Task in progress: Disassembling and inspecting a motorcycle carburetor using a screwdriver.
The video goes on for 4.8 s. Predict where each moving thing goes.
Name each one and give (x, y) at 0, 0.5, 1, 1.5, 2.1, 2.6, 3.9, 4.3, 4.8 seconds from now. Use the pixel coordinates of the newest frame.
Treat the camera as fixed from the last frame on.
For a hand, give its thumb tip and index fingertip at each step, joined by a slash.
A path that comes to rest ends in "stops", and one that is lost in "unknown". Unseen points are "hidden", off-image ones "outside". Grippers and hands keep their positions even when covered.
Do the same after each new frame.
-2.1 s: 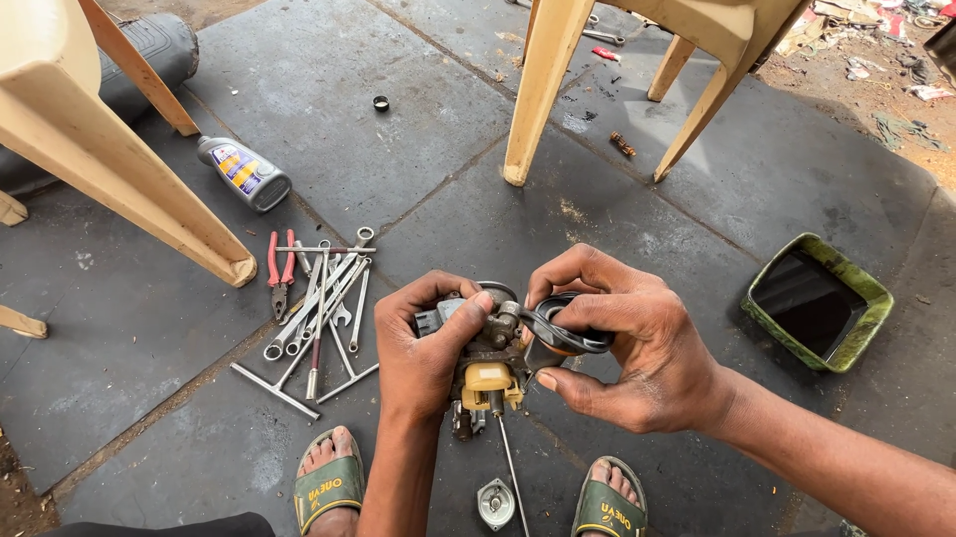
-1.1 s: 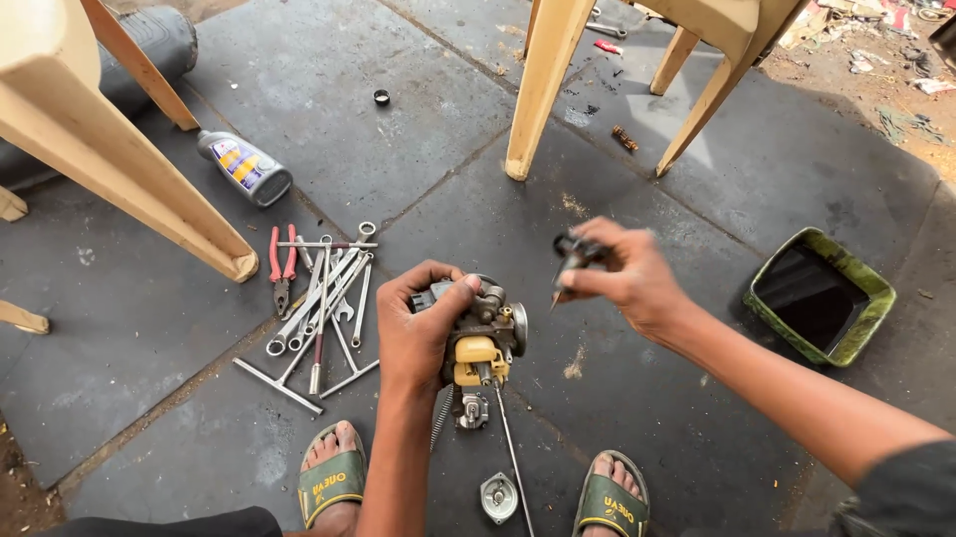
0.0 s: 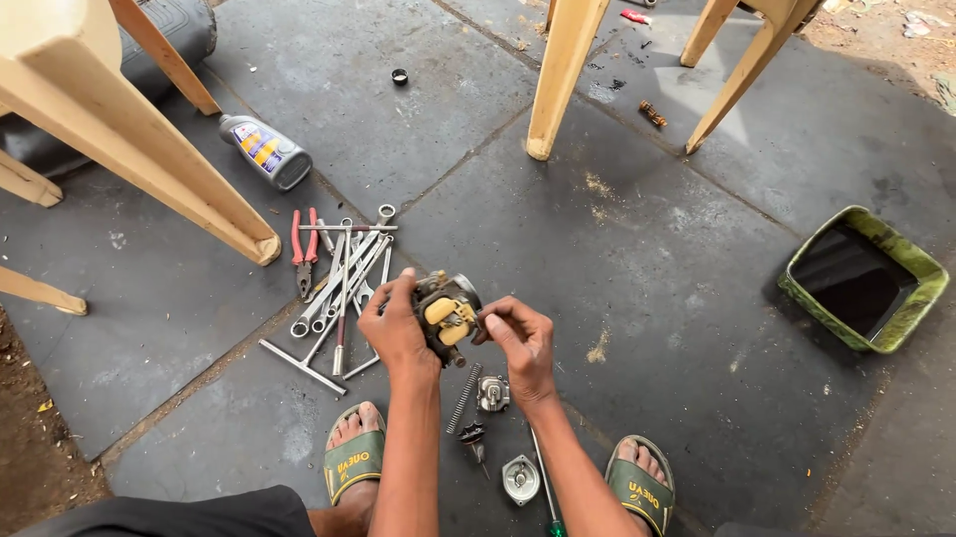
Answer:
metal carburetor body: (445, 310) (437, 308) (457, 314) (465, 324) (468, 333) (475, 343) (473, 350) (438, 339) (452, 335)
yellow carburetor float: (448, 319) (447, 310) (464, 323) (470, 342) (464, 387) (461, 409) (426, 458) (478, 385) (498, 433)
left hand: (406, 271)/(414, 280) (392, 279)/(401, 290) (421, 278)/(427, 287) (432, 283)/(437, 294) (442, 277)/(446, 297) (461, 279)/(459, 301) (460, 285)/(461, 307) (416, 288)/(420, 308) (430, 285)/(431, 305)
right hand: (493, 317)/(482, 321) (476, 320)/(476, 321) (503, 437)/(504, 434) (513, 395)/(511, 395) (505, 362)/(496, 315) (502, 367)/(493, 332) (484, 401)/(483, 334) (500, 383)/(511, 330) (505, 449)/(511, 405)

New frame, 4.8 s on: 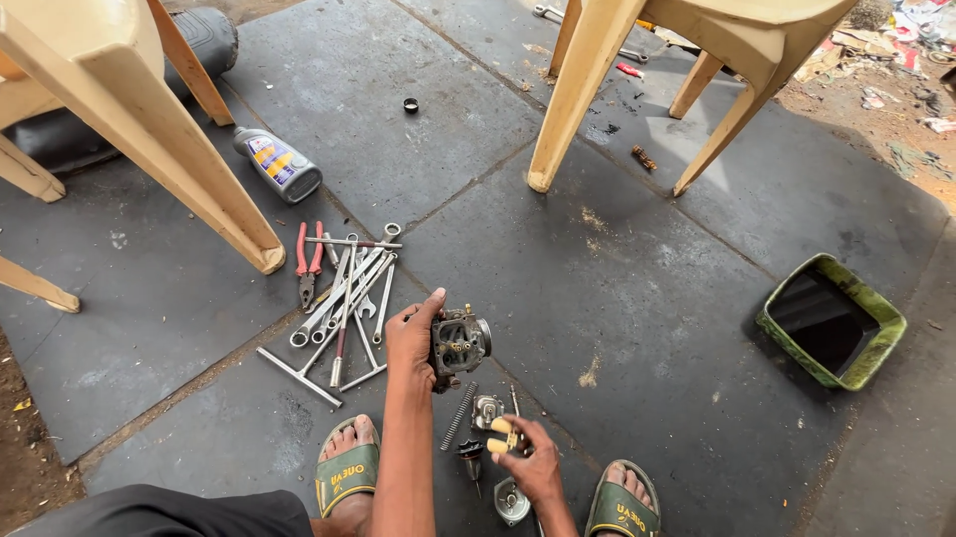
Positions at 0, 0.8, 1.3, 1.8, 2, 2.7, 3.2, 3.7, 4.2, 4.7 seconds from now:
metal carburetor body: (459, 342) (479, 345) (509, 355) (508, 341) (494, 334) (492, 334) (505, 338) (506, 335) (510, 329) (523, 343)
yellow carburetor float: (505, 436) (518, 510) stops
left hand: (441, 292)/(440, 312) (464, 290)/(461, 310) (505, 300)/(504, 315) (495, 294)/(496, 303) (464, 283)/(468, 296) (466, 283)/(468, 297) (475, 276)/(487, 301) (479, 278)/(491, 297) (465, 275)/(499, 292) (479, 273)/(516, 285)
right hand: (496, 462)/(503, 418) (534, 464)/(538, 426) (553, 339)/(550, 321) (542, 347)/(545, 312) (542, 345)/(544, 334) (537, 346)/(535, 338) (517, 369)/(530, 311) (516, 361)/(532, 309) (518, 361)/(541, 301) (561, 335)/(556, 316)

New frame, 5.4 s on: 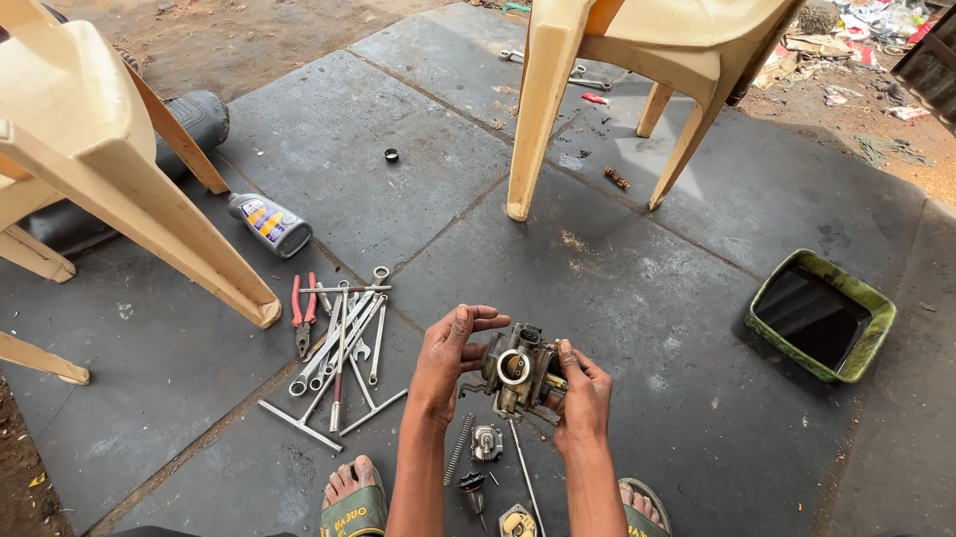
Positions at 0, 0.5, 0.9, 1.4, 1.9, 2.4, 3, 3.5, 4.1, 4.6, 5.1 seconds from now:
metal carburetor body: (523, 371) (532, 385) (526, 381) (530, 382) (522, 376) (481, 343) (471, 341) (460, 338) (448, 330) (424, 329) (424, 329)
long green-handled screwdriver: (527, 480) (527, 480) (527, 480) (527, 480) (527, 480) (527, 480) (519, 482) (575, 390) (602, 428) stops
left hand: (464, 308)/(493, 315) (470, 310)/(491, 317) (496, 324)/(528, 334) (500, 319)/(534, 334) (501, 334)/(525, 358) (454, 357)/(473, 322) (449, 334)/(454, 328) (431, 326)/(444, 325) (421, 316)/(420, 329) (397, 318)/(395, 328) (404, 319)/(399, 324)
right hand: (565, 344)/(547, 350) (579, 351)/(563, 352) (577, 350)/(561, 348) (576, 351)/(562, 346) (552, 331)/(549, 328) (569, 293)/(562, 295) (527, 521)/(539, 515) (568, 366)/(570, 357) (685, 510)/(653, 460) (696, 496)/(668, 460) (708, 498)/(672, 459)

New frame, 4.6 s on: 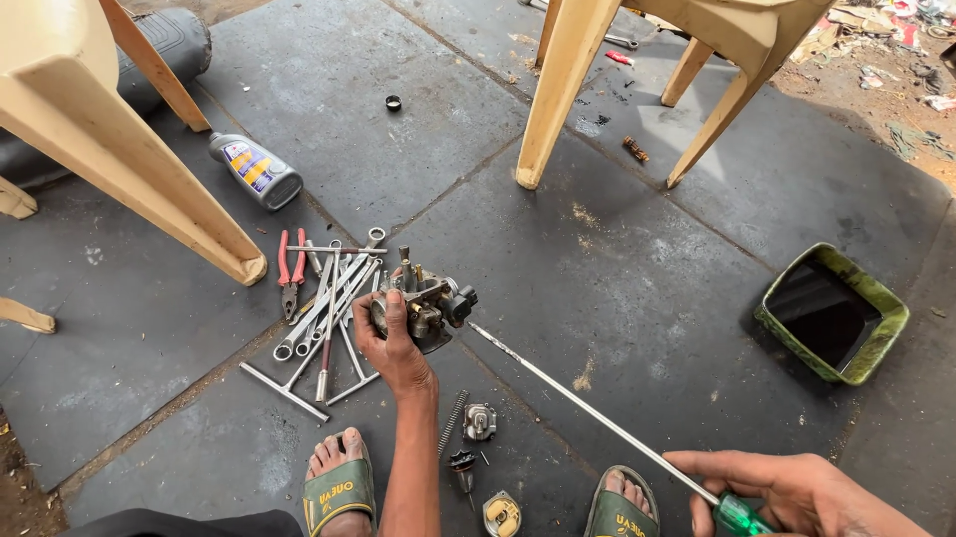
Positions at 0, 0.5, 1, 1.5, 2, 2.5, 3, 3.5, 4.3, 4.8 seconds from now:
metal carburetor body: (423, 307) (423, 307) (427, 311) (428, 315) (465, 317) (466, 308) (474, 306) (459, 296) (455, 299) (457, 306)
long green-handled screwdriver: (612, 428) (606, 427) (602, 437) (597, 446) (632, 426) (710, 349) (725, 333) (699, 374) (670, 392) (669, 405)
left hand: (394, 293)/(391, 304) (402, 296)/(396, 300) (409, 302)/(400, 304) (411, 303)/(404, 305) (430, 302)/(434, 308) (438, 308)/(435, 308) (438, 314)/(445, 301) (456, 335)/(430, 294) (434, 331)/(423, 284) (381, 324)/(427, 282)
right hand: (713, 516)/(676, 467) (723, 516)/(679, 465) (720, 513)/(685, 493) outside/(682, 494) (752, 505)/(732, 498) (770, 410)/(763, 383) (801, 406)/(790, 375) (799, 443)/(774, 406) (757, 453)/(749, 421) (767, 465)/(731, 430)

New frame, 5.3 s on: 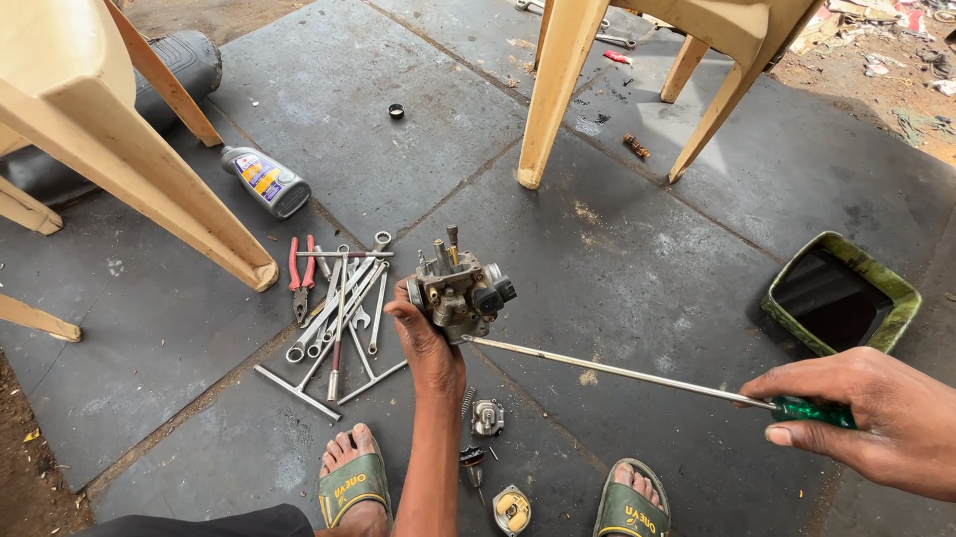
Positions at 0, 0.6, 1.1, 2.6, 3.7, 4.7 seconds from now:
metal carburetor body: (457, 295) (467, 316) (526, 342) (466, 316) (462, 320) (457, 324)
long green-handled screwdriver: (662, 380) (673, 366) (640, 379) (678, 373) (639, 377) (654, 364)
left hand: (391, 311)/(428, 282) (447, 286)/(442, 304) (480, 305)/(521, 312) (455, 314)/(439, 277) (459, 318)/(437, 283) (446, 311)/(436, 283)
right hand: (766, 437)/(741, 409) (770, 428)/(755, 400) (736, 428)/(724, 389) (779, 432)/(748, 395) (725, 401)/(758, 407) (792, 416)/(746, 360)

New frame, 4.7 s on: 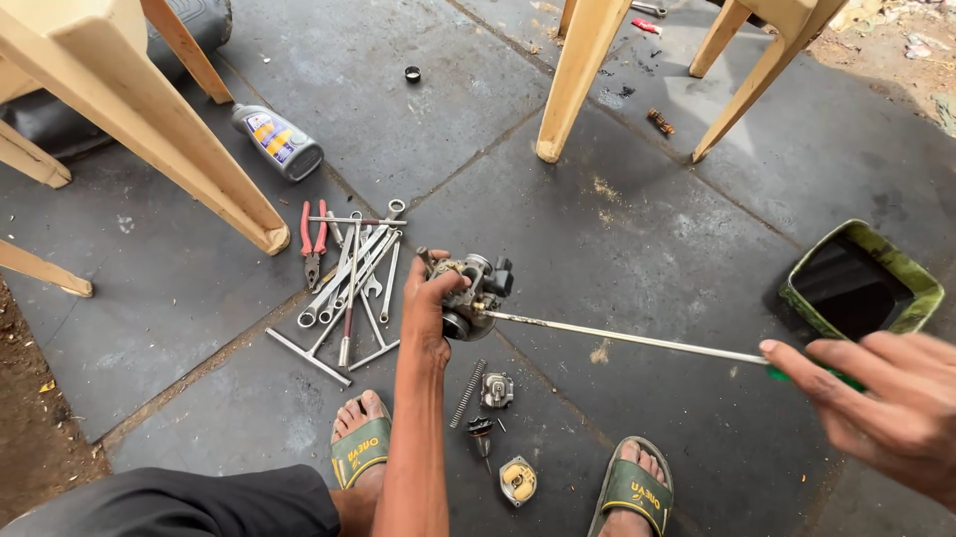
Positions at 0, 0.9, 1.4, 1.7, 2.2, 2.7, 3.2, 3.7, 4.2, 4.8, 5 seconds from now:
metal carburetor body: (468, 295) (508, 308) (506, 312) (503, 311) (494, 309) (492, 310) (485, 316) (450, 306) stops
long green-handled screwdriver: (665, 346) (653, 369) (648, 368) (693, 375) (737, 382) (727, 369) (714, 356) (669, 392) (623, 346) (619, 357) (619, 357)
left hand: (457, 281)/(447, 253) (507, 293)/(488, 263) (507, 296)/(487, 267) (502, 295)/(485, 268) (476, 298)/(478, 266) (474, 299)/(475, 270) (469, 304)/(472, 279) (428, 301)/(429, 276) (418, 290)/(430, 275) (433, 301)/(425, 264) (434, 302)/(424, 264)
right hand: (802, 404)/(761, 346) (687, 396)/(686, 385) (656, 377)/(688, 393) (649, 385)/(684, 384) (653, 364)/(656, 360) (637, 355)/(639, 347) (686, 357)/(692, 348) (709, 435)/(650, 381) (702, 390)/(656, 347) (704, 405)/(660, 369) (706, 407)/(666, 371)

